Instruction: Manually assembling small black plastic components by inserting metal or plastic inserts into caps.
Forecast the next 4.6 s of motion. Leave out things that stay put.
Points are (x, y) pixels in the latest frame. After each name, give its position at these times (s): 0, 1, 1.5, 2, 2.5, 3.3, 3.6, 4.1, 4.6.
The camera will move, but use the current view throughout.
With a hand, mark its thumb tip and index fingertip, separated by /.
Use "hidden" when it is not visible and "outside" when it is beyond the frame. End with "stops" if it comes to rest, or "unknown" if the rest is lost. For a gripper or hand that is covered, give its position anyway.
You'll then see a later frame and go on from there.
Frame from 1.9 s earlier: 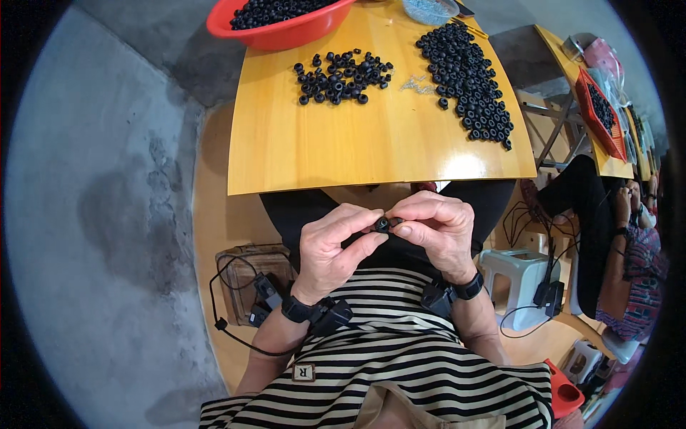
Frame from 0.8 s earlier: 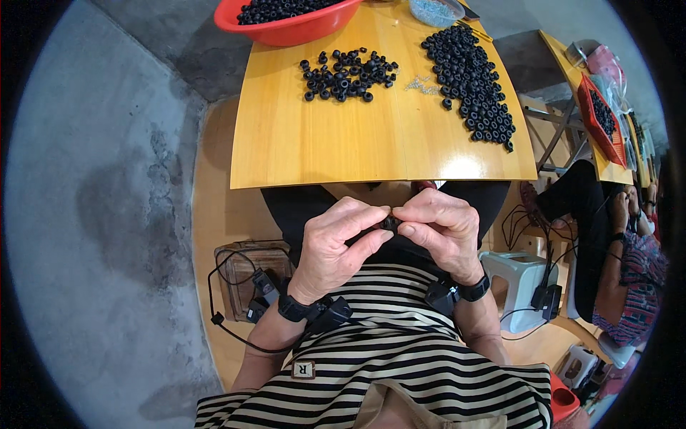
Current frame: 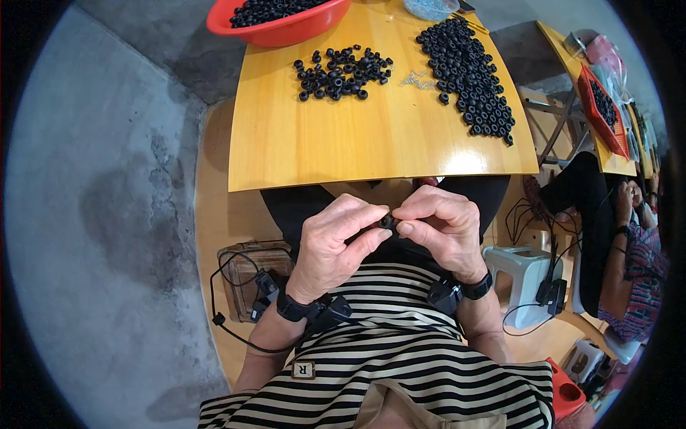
small black plastic insert: hidden hidden hidden hidden (394, 205) (392, 217) stops
right hand: (397, 229)/(398, 216) (401, 230)/(395, 218) (396, 219)/(378, 224) (395, 211)/(392, 206) (404, 203)/(388, 201) (401, 222)/(395, 207) (400, 223)/(393, 209) (399, 225)/(396, 209) (395, 225)/(394, 210)

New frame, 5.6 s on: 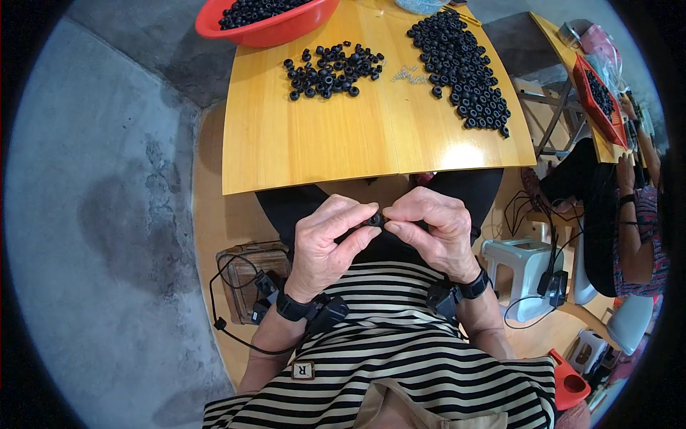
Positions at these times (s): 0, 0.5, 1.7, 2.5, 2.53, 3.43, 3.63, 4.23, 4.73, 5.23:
left hand: (374, 232)/(376, 206) (375, 232)/(377, 207) (381, 230)/(382, 208) (389, 234)/(390, 214) (389, 235)/(391, 215) (388, 239)/(391, 225) (386, 238)/(389, 222) (385, 235)/(387, 217) (382, 232)/(385, 210) (373, 228)/(374, 206)
right hand: (387, 229)/(390, 215) (390, 229)/(394, 218) (392, 220)/(393, 214) (397, 223)/(386, 220) (399, 223)/(387, 221) (376, 243)/(374, 238) (375, 238)/(375, 236) (367, 232)/(370, 232) (374, 225)/(373, 229) (375, 219)/(386, 221)

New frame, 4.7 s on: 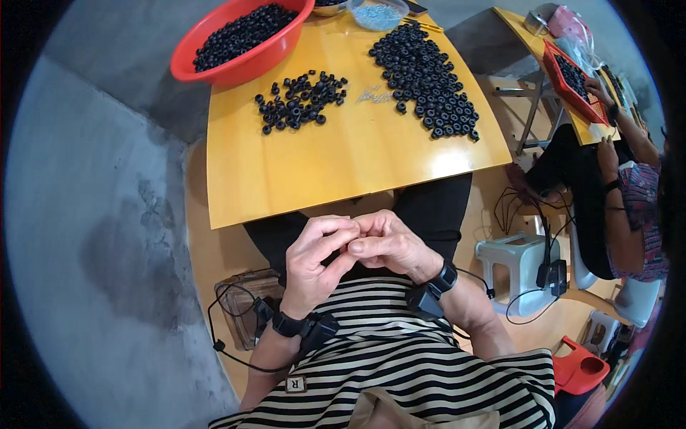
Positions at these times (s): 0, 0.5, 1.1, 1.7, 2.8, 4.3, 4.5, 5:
black plastic cap: hidden hidden hidden hidden (340, 231) (347, 242) stops
left hand: (358, 250)/(357, 229) (350, 247)/(348, 226) (349, 243)/(347, 226) (348, 239)/(344, 221) (341, 240)/(335, 220) (347, 254)/(346, 230) stops
right hand: (348, 245)/(349, 248) (349, 239)/(361, 239) (352, 238)/(359, 237) (352, 224)/(357, 231) (350, 236)/(347, 227) (362, 247)/(358, 234) stops

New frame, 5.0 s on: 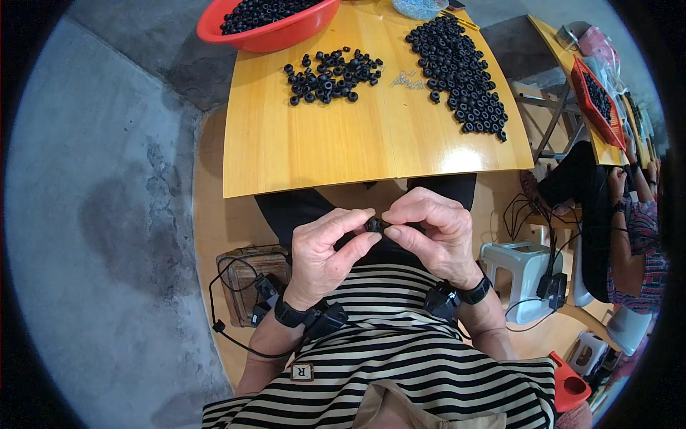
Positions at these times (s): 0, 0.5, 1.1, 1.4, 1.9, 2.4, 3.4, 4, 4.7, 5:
black plastic cap: (373, 225) (375, 224) (377, 229) (387, 232) (384, 230) hidden hidden (480, 154) (486, 137) (487, 137)
left hand: (373, 239)/(371, 212) (373, 236)/(373, 210) (374, 238)/(375, 216) (383, 245)/(386, 220) (386, 242)/(387, 219) (389, 243)/(391, 228) (379, 234)/(378, 218) (334, 188)/(327, 167) stops
right hand: (388, 234)/(387, 218) (389, 233)/(389, 220) (387, 239)/(388, 228) (391, 240)/(394, 225) (384, 235)/(380, 233) (374, 245)/(373, 241) (375, 223)/(377, 235) (473, 161)/(480, 154) (478, 140)/(485, 133) (419, 114)/(419, 94)

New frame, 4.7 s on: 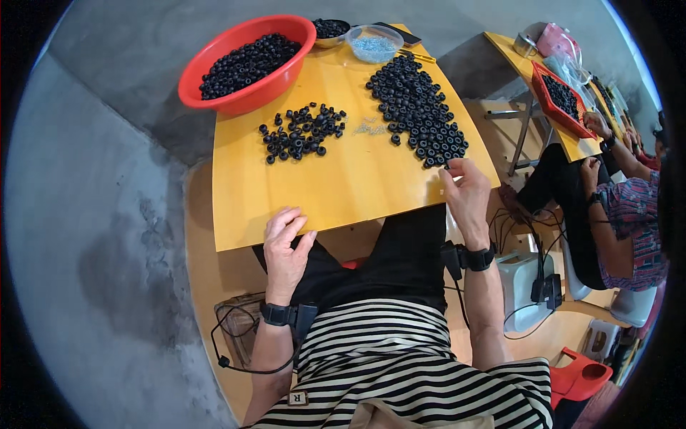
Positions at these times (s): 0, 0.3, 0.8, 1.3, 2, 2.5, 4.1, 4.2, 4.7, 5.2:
black plastic cap: (320, 151) (320, 151) (319, 151) (321, 182) (318, 195) (312, 197) (329, 216) (330, 219) (332, 245) (332, 242)
small black plastic insert: hidden hidden hidden hidden hidden hidden (353, 204) (353, 209) (349, 239) hidden
left hand: (310, 233)/(304, 219) (312, 233)/(304, 220) (314, 233)/(307, 220) (316, 217)/(310, 203) (326, 203)/(322, 187) (323, 205)/(319, 190) (336, 224)/(331, 209) (338, 227)/(333, 212) (342, 256)/(337, 234) (337, 253)/(332, 232)
right hand: (441, 170)/(447, 162) (383, 157)/(381, 139) (324, 156)/(326, 146) (330, 178)/(327, 175) (331, 193)/(330, 189) (328, 188)/(328, 184) (362, 203)/(352, 197) (363, 208)/(352, 201) (358, 241)/(350, 229) (361, 189)/(358, 184)

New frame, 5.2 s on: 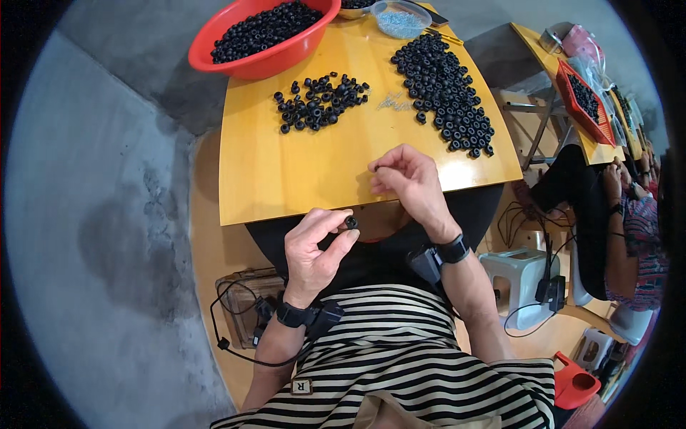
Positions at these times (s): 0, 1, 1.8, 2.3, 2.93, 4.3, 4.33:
black plastic cap: (352, 222) (352, 222) (354, 220) (358, 225) hidden (360, 234) (361, 234)
left hand: (353, 234)/(350, 210) (354, 232)/(351, 211) (357, 231)/(353, 210) (358, 233)/(355, 214) (360, 241)/(358, 221) stops
right hand: (382, 167)/(379, 162) (380, 144)/(377, 136) (384, 153)/(388, 151) (364, 228)/(375, 229) (359, 239)/(377, 236) (366, 241)/(374, 235) (367, 242)/(375, 236)

